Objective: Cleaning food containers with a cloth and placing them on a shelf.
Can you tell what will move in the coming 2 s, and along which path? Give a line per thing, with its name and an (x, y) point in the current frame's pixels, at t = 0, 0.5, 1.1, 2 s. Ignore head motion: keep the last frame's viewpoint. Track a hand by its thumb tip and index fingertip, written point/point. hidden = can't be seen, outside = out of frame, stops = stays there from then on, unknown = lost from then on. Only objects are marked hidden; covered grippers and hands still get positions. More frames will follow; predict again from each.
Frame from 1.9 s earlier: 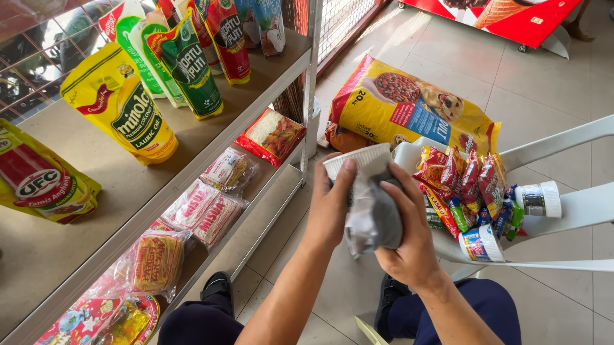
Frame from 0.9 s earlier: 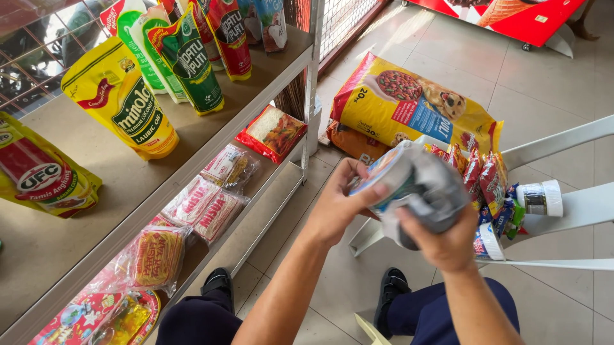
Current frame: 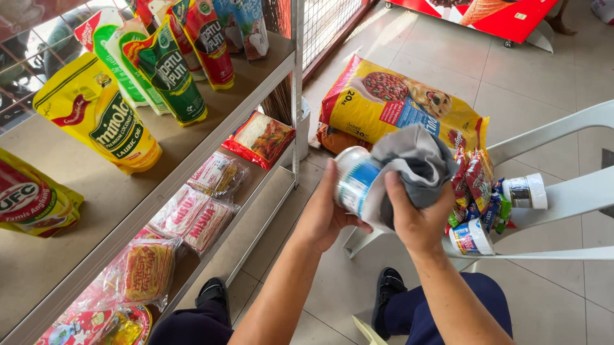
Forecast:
gray cleaning cloth: (413, 168) (409, 167) (386, 186) (370, 259)
white noodle cup with light blue label: (360, 185) (352, 182) (355, 177) (372, 162)
left hand: (334, 164)/(370, 178) (319, 160)/(357, 161) (338, 170)/(365, 167) (354, 160)/(348, 141)
right hand: (387, 179)/(405, 161) (382, 181)/(404, 160) (356, 205)/(384, 163) (367, 276)/(372, 243)

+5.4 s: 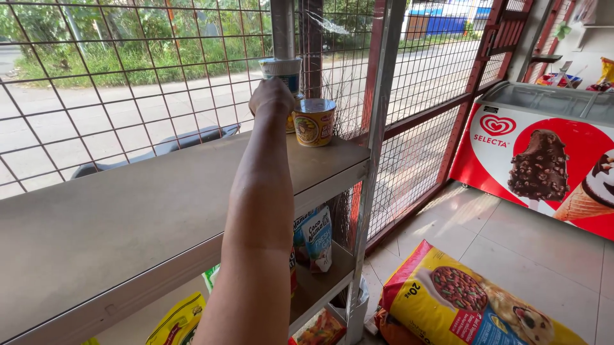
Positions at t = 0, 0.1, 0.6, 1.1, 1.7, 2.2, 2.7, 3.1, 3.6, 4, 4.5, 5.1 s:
left hand: (293, 100)/(280, 92) (298, 99)/(281, 89) (451, 250)/(444, 207) outside outside outside outside outside outside outside outside outside

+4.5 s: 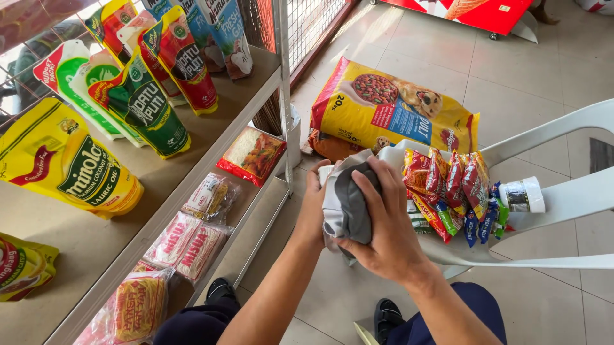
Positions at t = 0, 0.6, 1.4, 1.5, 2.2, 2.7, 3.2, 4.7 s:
gray cleaning cloth: (349, 203) (360, 205) (359, 211) (370, 214) (379, 210) (387, 193) (388, 194) (370, 177)
white noodle cup with dark blue and red label: (326, 179) (332, 181) (331, 187) (343, 192) (340, 204) (347, 204) (347, 205) (338, 195)
left hand: (335, 165)/(333, 161) (344, 166)/(343, 164) (338, 166)/(345, 170) (345, 169)/(351, 172) (342, 177)/(352, 175) (353, 183)/(349, 170) (355, 186)/(353, 178) (329, 168)/(335, 167)
right hand: (331, 238)/(359, 172) (352, 219)/(387, 165) (347, 238)/(367, 180) (356, 234)/(380, 180) (358, 224)/(380, 175) (369, 209)/(389, 162) (368, 206)/(393, 162) (348, 193)/(369, 158)

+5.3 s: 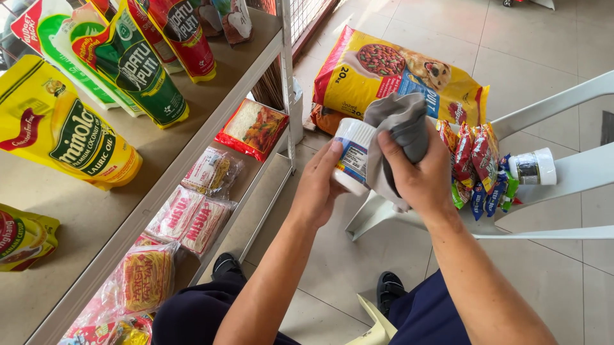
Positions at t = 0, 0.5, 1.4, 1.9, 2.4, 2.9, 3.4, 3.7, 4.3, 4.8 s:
gray cleaning cloth: (397, 139) (407, 129) (381, 154) (380, 151) (411, 150) (427, 139) (402, 163) (395, 156) (409, 147) (396, 173)
white noodle cup with dark blue and red label: (353, 155) (354, 144) (347, 146) (348, 144) (360, 146) (368, 137) (348, 146) (347, 144) (358, 148) (346, 142)
left hand: (335, 144)/(353, 141) (347, 151)/(338, 127) (320, 141)/(338, 130) (341, 152)/(336, 133) (360, 156)/(340, 129) (369, 160)/(345, 124) (313, 135)/(348, 123) (315, 132)/(353, 125) (324, 132)/(362, 130) (312, 126)/(347, 126)
right hand: (377, 141)/(390, 124) (384, 137)/(398, 119) (347, 190)/(381, 121) (342, 183)/(395, 118) (379, 166)/(405, 128) (389, 156)/(415, 123) (382, 183)/(392, 155) (385, 169)/(387, 139) (398, 156)/(399, 140) (383, 181)/(391, 137)

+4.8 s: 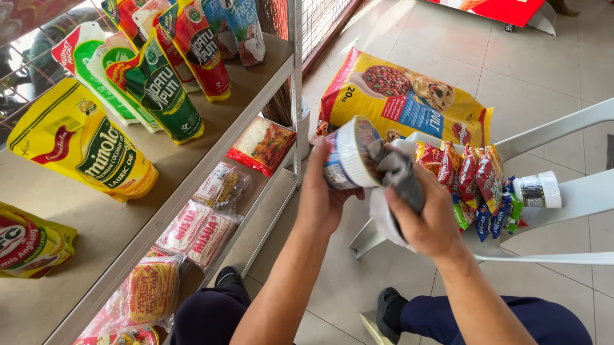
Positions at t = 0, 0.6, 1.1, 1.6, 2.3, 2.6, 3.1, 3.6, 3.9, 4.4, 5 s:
gray cleaning cloth: (397, 187) (396, 185) (389, 203) (388, 214) (397, 185) (379, 212) (388, 226) (373, 224) (399, 191) (401, 196) (402, 188)
white noodle cup with dark blue and red label: (350, 156) (351, 161) (347, 162) (344, 160) (352, 169) (345, 162) (349, 163) (345, 170) (354, 170) (358, 175) (362, 171)
left hand: (318, 141)/(351, 141) (325, 145)/(349, 143) (315, 149)/(352, 148) (312, 147)/(347, 145) (326, 146)/(352, 142) (318, 143)/(349, 139) (324, 143)/(356, 146) (324, 148)/(355, 150) (327, 149)/(357, 147) (334, 152)/(362, 148) (344, 155)/(365, 150)
right hand: (385, 194)/(393, 153) (386, 189)/(387, 174) (381, 217)/(377, 171) (378, 219)/(372, 179) (387, 183)/(390, 167) (369, 217)/(365, 171) (385, 226)/(378, 187) (372, 231)/(370, 183) (393, 191)/(396, 160) (397, 192)/(402, 161) (403, 179)/(402, 157)

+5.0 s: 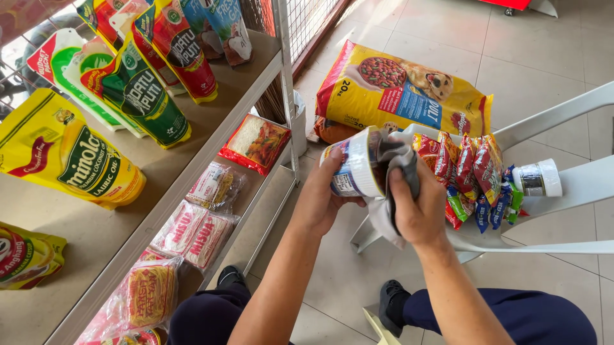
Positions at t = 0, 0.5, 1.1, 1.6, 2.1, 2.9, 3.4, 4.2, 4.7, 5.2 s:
gray cleaning cloth: (395, 180) (388, 184) (391, 179) (390, 181) (394, 192) (422, 166) (391, 193) (407, 200) (401, 224) (411, 206)
white noodle cup with dark blue and red label: (354, 165) (346, 160) (349, 170) (348, 163) (349, 167) (379, 188) (361, 162) (377, 163) (385, 166) (379, 177)
left hand: (335, 149)/(357, 143) (322, 146)/(349, 139) (331, 153)/(356, 145) (324, 147)/(355, 142) (330, 148)/(350, 141) (393, 226)/(389, 170) (359, 170)/(376, 169) (391, 196)/(382, 158) (398, 214)/(358, 139) (390, 204)/(367, 140)
right hand: (395, 172)/(394, 149) (384, 174)/(387, 143) (390, 163)/(383, 144) (386, 167)/(386, 152) (392, 180)/(390, 160) (424, 168)/(418, 171) (370, 195)/(398, 162) (401, 195)/(423, 161) (421, 187)/(400, 168) (413, 188)/(416, 155)

